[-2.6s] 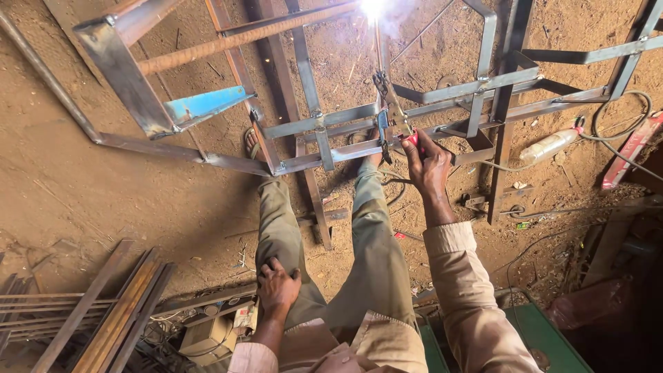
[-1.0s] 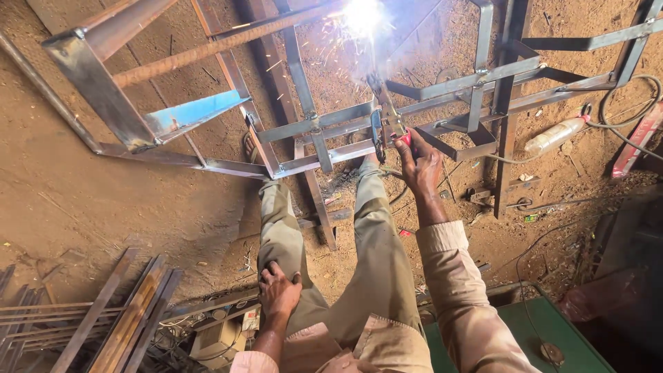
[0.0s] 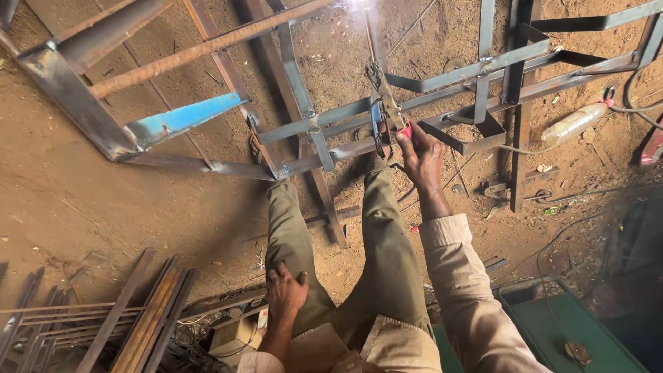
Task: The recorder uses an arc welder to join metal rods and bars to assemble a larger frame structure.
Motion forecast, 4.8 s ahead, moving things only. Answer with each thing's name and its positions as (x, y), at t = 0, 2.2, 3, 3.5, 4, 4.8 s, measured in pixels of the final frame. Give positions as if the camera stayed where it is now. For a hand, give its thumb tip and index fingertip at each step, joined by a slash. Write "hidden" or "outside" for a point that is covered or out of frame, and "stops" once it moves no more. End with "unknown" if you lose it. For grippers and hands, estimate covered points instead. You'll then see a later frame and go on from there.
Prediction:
red and blue welding electrode holder: (392, 110) (463, 169) (454, 171) (460, 175) (454, 176) (464, 185)
right hand: (398, 134)/(412, 121) (468, 169)/(456, 158) (439, 180)/(454, 176) (456, 182)/(454, 164) (443, 187)/(449, 171) (454, 206)/(464, 175)

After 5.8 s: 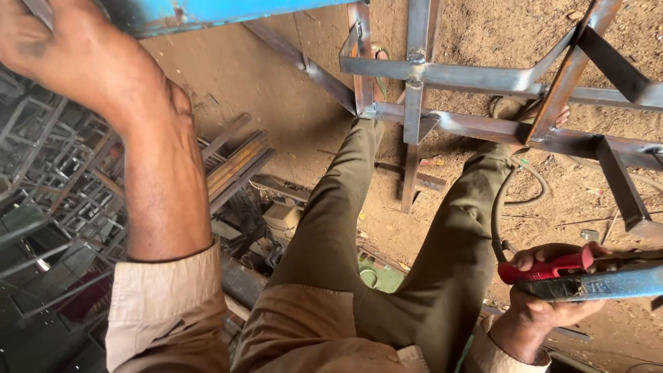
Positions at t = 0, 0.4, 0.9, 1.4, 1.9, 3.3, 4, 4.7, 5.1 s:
red and blue welding electrode holder: (590, 277) (594, 278) (617, 289) (473, 204) (390, 182) (397, 188) (385, 191) (368, 197) (363, 194)
left hand: outside outside (152, 5)/outside (191, 83)/outside (335, 233)/(311, 202) outside outside outside outside
right hand: (537, 293)/(597, 252) (522, 302)/(581, 256) (551, 324)/(606, 267) (439, 311)/(467, 217) (388, 283)/(419, 187) (436, 201)/(431, 173) (424, 202)/(420, 166) (405, 209)/(400, 168) (396, 214)/(401, 166)

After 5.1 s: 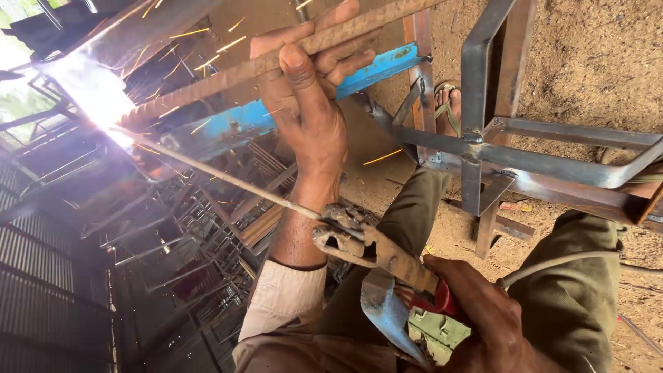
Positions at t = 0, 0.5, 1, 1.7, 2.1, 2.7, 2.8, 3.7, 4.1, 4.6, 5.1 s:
red and blue welding electrode holder: (394, 280) (394, 282) (392, 281) (390, 275) (388, 272) (387, 270) (388, 268) (383, 264) (382, 262) (379, 259) (372, 255)
left hand: (287, 57)/(309, 39) (292, 56)/(311, 41) (288, 60)/(307, 44) (287, 59)/(307, 39) (290, 58)/(307, 42) (293, 62)/(311, 44) (293, 62)/(313, 44) (293, 54)/(310, 36) (292, 51)/(309, 34) (295, 53)/(310, 31) (298, 50)/(311, 24)
right hand: (431, 307)/(438, 256) (410, 316)/(436, 258) (401, 335)/(430, 260) (397, 350)/(426, 258) (394, 355)/(425, 253) (396, 353)/(422, 249) (395, 353)/(420, 250) (393, 346)/(414, 256) (392, 344)/(413, 255) (389, 335)/(415, 240) (381, 330)/(408, 237)

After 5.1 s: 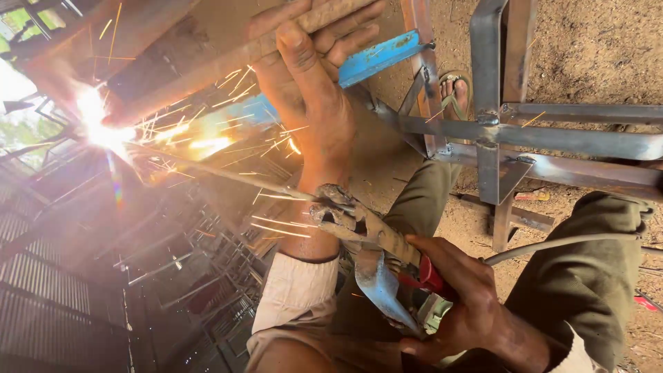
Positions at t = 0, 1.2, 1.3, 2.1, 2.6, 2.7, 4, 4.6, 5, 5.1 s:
red and blue welding electrode holder: (385, 255) (376, 243) (376, 244) (370, 242) (365, 241) (392, 256) (537, 136) (438, 136) (424, 136) (427, 137)
left hand: (290, 39)/(303, 13) (286, 29)/outside (284, 25)/outside (288, 25)/outside (283, 27)/(292, 1) (287, 22)/outside (300, 54)/(349, 40) (287, 74)/(342, 73) (285, 78)/(340, 62) (286, 79)/(341, 66)
right hand: (400, 335)/(422, 233) (387, 312)/(416, 224) (385, 312)/(415, 223) (384, 304)/(408, 223) (382, 308)/(408, 225) (394, 321)/(434, 243) outside/(622, 145) (569, 244)/(526, 115) (553, 248)/(503, 123) (551, 241)/(508, 124)

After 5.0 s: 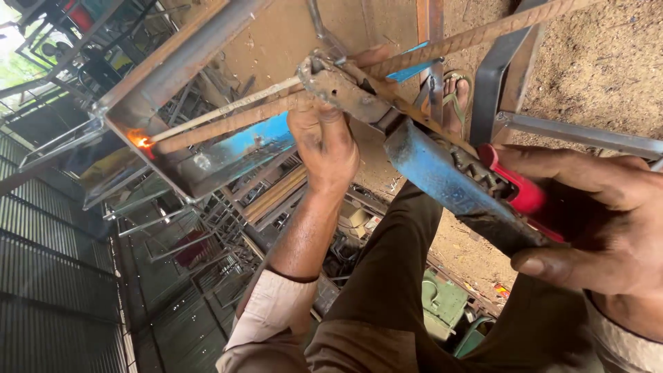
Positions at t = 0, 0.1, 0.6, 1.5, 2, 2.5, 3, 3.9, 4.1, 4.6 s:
red and blue welding electrode holder: (437, 161) (439, 162) (433, 158) (446, 143) outside outside (554, 252) (584, 184) (593, 181) (595, 181)
left hand: (329, 104)/(372, 84) (330, 105)/(373, 88) (332, 85)/(354, 85) (322, 92)/(344, 61) (326, 67)/(350, 25) (369, 45)/(371, 19) (407, 235)/(408, 228) (408, 234)/(412, 228) (405, 232)/(409, 227) (399, 230)/(403, 224)
right hand: (523, 265)/(503, 161) (522, 259)/(506, 162) (511, 251)/(510, 154) (512, 255)/(506, 165) (617, 366)/(618, 317) outside (553, 322)/(607, 310) (578, 210)/(617, 214) (588, 208)/(626, 208) (601, 203)/(625, 209)

